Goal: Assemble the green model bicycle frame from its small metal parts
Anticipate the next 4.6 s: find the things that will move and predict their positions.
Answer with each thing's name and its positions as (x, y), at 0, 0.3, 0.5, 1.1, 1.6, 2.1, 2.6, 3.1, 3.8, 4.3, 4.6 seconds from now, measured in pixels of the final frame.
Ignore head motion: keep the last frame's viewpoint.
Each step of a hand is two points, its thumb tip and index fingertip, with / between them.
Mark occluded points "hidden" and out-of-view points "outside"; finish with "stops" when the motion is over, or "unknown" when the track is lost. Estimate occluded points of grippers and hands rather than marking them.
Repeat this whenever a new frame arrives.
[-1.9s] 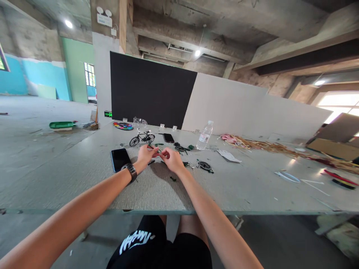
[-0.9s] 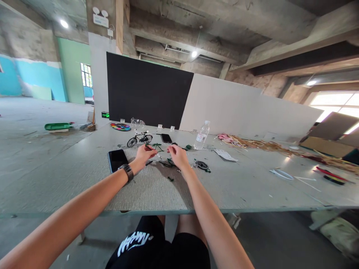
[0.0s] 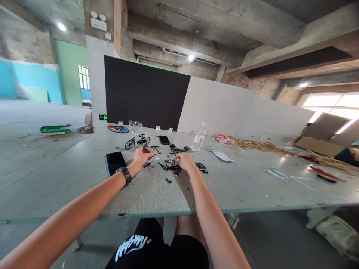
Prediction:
small green bicycle fork piece: hidden hidden hidden hidden hidden (168, 161) (168, 156) (164, 151) (158, 153) stops
right hand: (177, 159)/(175, 158) (173, 158)/(174, 161) (179, 154)/(176, 155) (174, 156)/(171, 156) (164, 158)/(166, 159) (165, 161)/(167, 163) (168, 154)/(167, 157) (166, 153)/(161, 150) (159, 155)/(156, 152) stops

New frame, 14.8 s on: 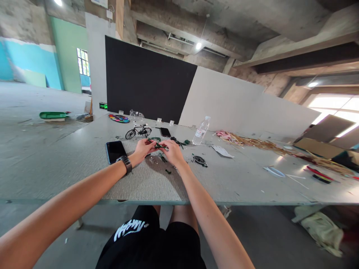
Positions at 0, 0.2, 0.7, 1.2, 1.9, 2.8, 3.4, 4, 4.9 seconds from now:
small green bicycle fork piece: (160, 146) (160, 146) (160, 146) (159, 144) (160, 146) (159, 147) (160, 146) (160, 147) (163, 137)
left hand: (158, 141)/(155, 143) (157, 140)/(155, 143) (156, 139)/(154, 143) (155, 138)/(153, 141) (156, 138)/(155, 143) (154, 137)/(155, 143) stops
right hand: (160, 148)/(158, 145) (160, 148)/(158, 145) (160, 148)/(157, 145) (161, 146)/(157, 143) (160, 148)/(157, 145) (159, 149)/(157, 147) (160, 148)/(158, 145) (160, 149)/(157, 147) (166, 141)/(163, 138)

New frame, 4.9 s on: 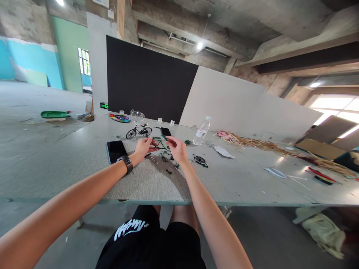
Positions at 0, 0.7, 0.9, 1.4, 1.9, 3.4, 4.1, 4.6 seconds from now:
small green bicycle fork piece: (164, 137) (160, 145) (160, 145) (160, 147) (160, 148) (160, 146) (160, 146) (168, 136)
right hand: (167, 141)/(164, 138) (161, 147)/(158, 143) (161, 147)/(157, 144) (160, 149)/(156, 146) (161, 150)/(157, 147) (161, 148)/(156, 144) (163, 147)/(158, 143) (171, 141)/(168, 135)

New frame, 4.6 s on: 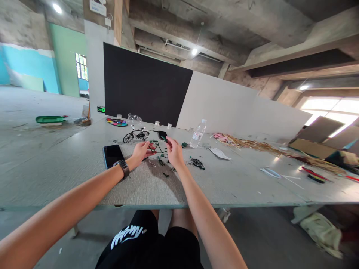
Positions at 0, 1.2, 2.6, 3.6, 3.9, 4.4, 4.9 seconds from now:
left hand: (150, 142)/(152, 145) (149, 139)/(152, 141) (153, 138)/(154, 141) (157, 147)/(155, 147) (156, 144)/(153, 146) stops
right hand: (168, 144)/(164, 138) (170, 143)/(168, 142) (165, 141)/(162, 145) (160, 146)/(157, 147) (160, 145)/(158, 147) (159, 145)/(157, 149) (160, 144)/(159, 145)

